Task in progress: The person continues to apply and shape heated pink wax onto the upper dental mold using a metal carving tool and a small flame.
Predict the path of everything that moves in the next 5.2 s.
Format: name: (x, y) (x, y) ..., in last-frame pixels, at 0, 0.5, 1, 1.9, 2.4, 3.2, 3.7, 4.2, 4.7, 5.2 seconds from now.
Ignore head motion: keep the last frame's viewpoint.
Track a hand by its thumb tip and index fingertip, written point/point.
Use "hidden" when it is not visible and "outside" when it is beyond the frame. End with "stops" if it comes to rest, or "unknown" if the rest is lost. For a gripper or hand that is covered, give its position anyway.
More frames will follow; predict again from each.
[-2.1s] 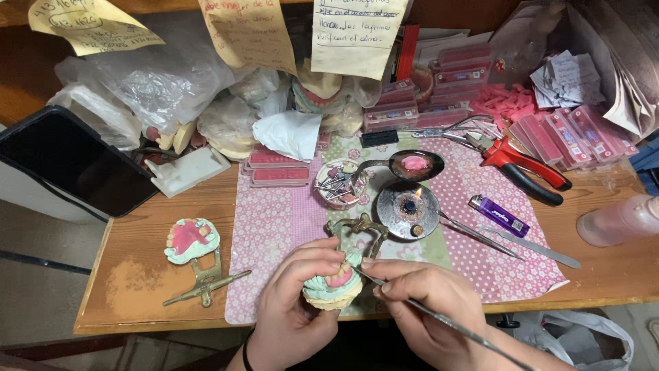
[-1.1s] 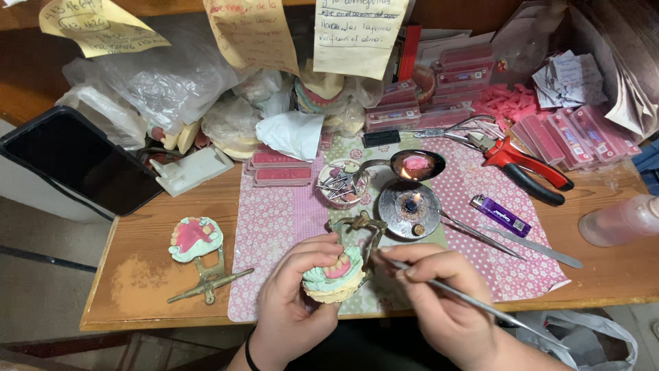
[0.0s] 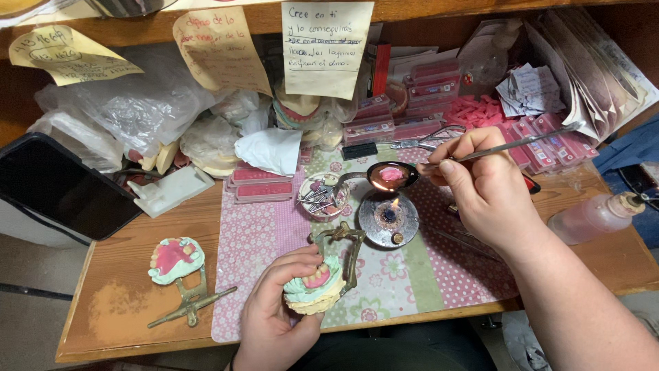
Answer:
dental mold on hinged brass articulator: (314, 285) (315, 282) (312, 281) (313, 280) (313, 277) (335, 274) (335, 272) (337, 279) (338, 279) (342, 280)
long metal wax spatula: (499, 148) (490, 172) (479, 191) stops
slim metal carving tool: (460, 240) (460, 240) (460, 240) hidden hidden (478, 213) (477, 221) (475, 223) (475, 223) (495, 233)
round metal alcohol burner: (388, 218) (388, 218) (388, 218) (391, 217) (412, 220) stops
left hand: (313, 302)/(315, 271) (316, 301)/(316, 268) (311, 303)/(312, 266) (312, 302)/(311, 265) (318, 295)/(311, 263) (329, 296)/(334, 259) (334, 294)/(333, 256) (345, 294)/(337, 265) (348, 297)/(338, 266) (355, 301)/(341, 266)
right hand: (448, 161)/(458, 164) (494, 188)/(494, 182) (478, 209)/(481, 209) (390, 263)/(427, 217) (407, 257)/(452, 220) (489, 211)/(472, 205) (492, 211)/(471, 215) (489, 215)/(469, 217) (489, 217)/(471, 217) (512, 221)/(493, 225)

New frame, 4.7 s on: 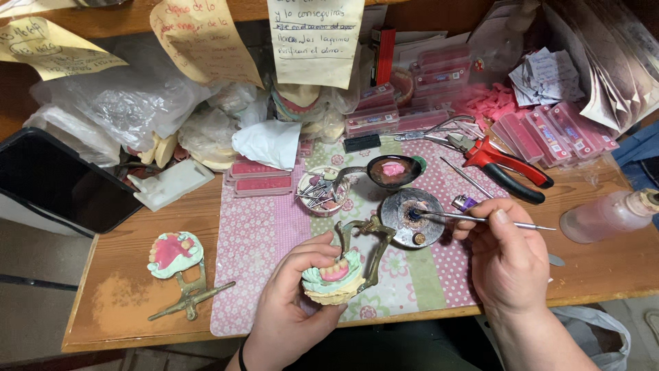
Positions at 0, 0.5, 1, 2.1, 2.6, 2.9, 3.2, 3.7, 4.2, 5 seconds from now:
dental mold on hinged brass articulator: (334, 277) (338, 278) (334, 287) (327, 261) (336, 254) (339, 256) (341, 258) (343, 267) stops
slim metal carving tool: (481, 220) (501, 231) (403, 267) (502, 210) (479, 188) (485, 193) (484, 215) (452, 257) (450, 278) (476, 190)
left hand: (344, 296)/(333, 264) (351, 299)/(336, 264) (341, 311)/(348, 303) (353, 302)/(284, 208) (363, 294)/(299, 206) (366, 295)/(302, 209) (367, 298)/(305, 210) (372, 308)/(312, 214) stops
right hand: (496, 213)/(477, 213) (520, 218)/(500, 222) (364, 348)/(397, 301) (498, 207)/(483, 169) (473, 185)/(459, 180) (490, 195)/(475, 187) (499, 210)/(482, 210) (456, 258)/(436, 253) (449, 283)/(433, 273) (477, 181)/(459, 181)

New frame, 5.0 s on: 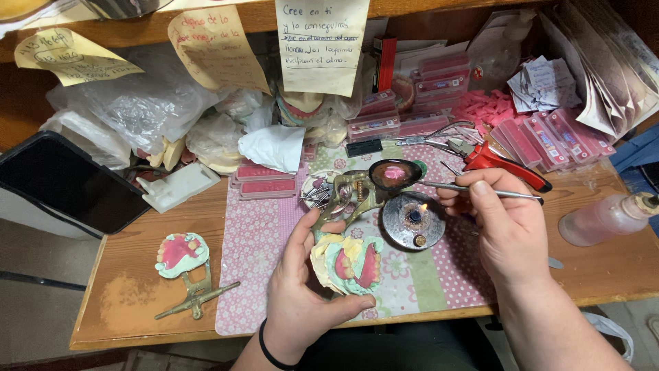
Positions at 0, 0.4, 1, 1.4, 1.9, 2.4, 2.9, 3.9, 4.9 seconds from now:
slim metal carving tool: (477, 191) (462, 252) (451, 285) (448, 288) (480, 187) (461, 229) (444, 249) (475, 177) (445, 262)
right hand: (477, 182)/(460, 182) (462, 254)/(443, 249) (449, 290)/(434, 280) (443, 293)/(429, 284) (492, 179)/(475, 179) (466, 225)/(445, 227) (442, 249)/(431, 254) (484, 165)/(465, 171) (432, 265)/(419, 257)

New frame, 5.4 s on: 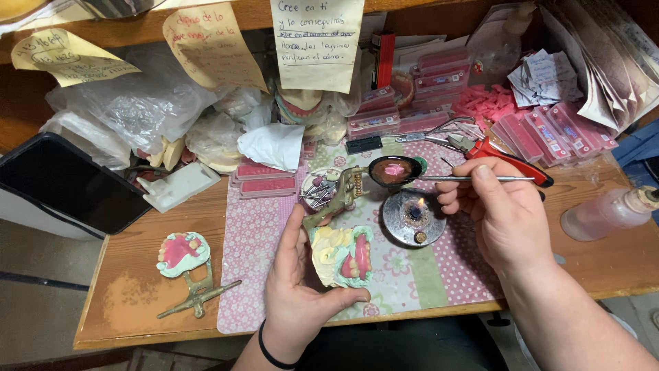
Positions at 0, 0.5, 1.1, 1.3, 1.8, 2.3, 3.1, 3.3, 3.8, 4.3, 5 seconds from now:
dental mold on hinged brass articulator: (341, 256) (342, 255) (341, 254) (341, 254) (342, 253) (339, 252) (335, 247) (335, 248) (335, 246) (331, 240) (332, 250)
slim metal carving tool: (473, 178) (424, 257) (488, 189) (471, 178) (431, 255) (453, 259) (434, 250) (421, 269) (476, 182) (478, 186) (415, 276)
left hand: (366, 297)/(299, 207) (368, 297)/(301, 209) (366, 296)/(298, 208) (365, 295)/(295, 207) (366, 294)/(296, 210) (365, 289)/(294, 212) (360, 282)/(295, 218) (360, 282)/(296, 220) (360, 283)/(297, 231) (354, 276)/(286, 214) (358, 280)/(295, 217)
right hand: (479, 166)/(459, 171) (421, 262)/(406, 255) (482, 180)/(462, 182) (477, 168)/(458, 172) (431, 258)/(415, 252) (439, 264)/(422, 253) (435, 252)/(417, 248) (416, 279)/(403, 265) (486, 173)/(468, 174) (486, 176)/(468, 176) (409, 290)/(398, 274)

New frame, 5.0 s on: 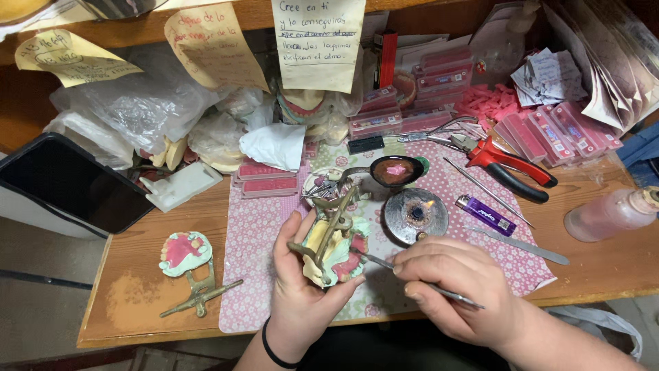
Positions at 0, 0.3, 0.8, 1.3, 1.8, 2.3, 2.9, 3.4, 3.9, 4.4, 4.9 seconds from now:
dental mold on hinged brass articulator: (334, 250) (333, 250) (335, 243) (340, 248) (338, 251) (337, 243) (336, 244) (334, 239) (333, 238) (335, 239) (326, 233)
slim metal carving tool: (417, 277) (484, 244) (477, 180) (426, 262) (504, 198) (481, 185) (426, 260) (478, 178) (436, 230) (423, 261) (468, 182)
left hand: (360, 280)/(297, 217) (358, 281)/(294, 216) (348, 279)/(302, 210) (356, 276)/(302, 213) (364, 285)/(320, 217) (359, 281)/(307, 218) (352, 278)/(314, 231) (356, 276)/(307, 229) (356, 271)/(310, 230) (352, 272)/(312, 235) (347, 266)/(301, 229)
right hand: (411, 291)/(400, 275) (466, 241)/(451, 236) (482, 171)/(467, 173) (424, 268)/(412, 260) (486, 182)/(472, 190) (487, 176)/(467, 177) (422, 267)/(410, 256) (487, 168)/(470, 170) (442, 230)/(427, 227) (415, 265)/(402, 257) (473, 175)/(457, 175)

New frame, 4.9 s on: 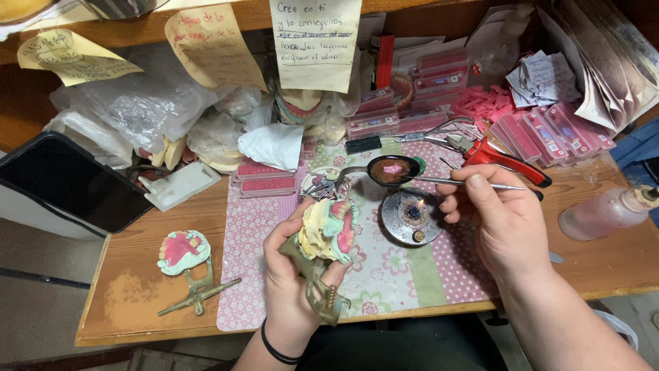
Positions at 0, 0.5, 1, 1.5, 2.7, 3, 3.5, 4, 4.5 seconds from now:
slim metal carving tool: (465, 182) (416, 249) (417, 260) (465, 192) (406, 285) (414, 276) (462, 195) (411, 272) (416, 271)
left hand: (346, 265)/(301, 228) (347, 262)/(307, 230) (342, 262)/(309, 230) (342, 261)/(296, 209) (342, 262)/(291, 209) (344, 261)/(288, 209) (346, 261)/(291, 209) (347, 263)/(297, 218) (347, 265)/(295, 216)
right hand: (471, 176)/(455, 176) (416, 255)/(402, 244) (408, 269)/(397, 256) (471, 185)/(456, 184) (410, 298)/(395, 285) (420, 289)/(404, 277) (467, 190)/(454, 189) (421, 284)/(402, 271) (428, 281)/(412, 271)

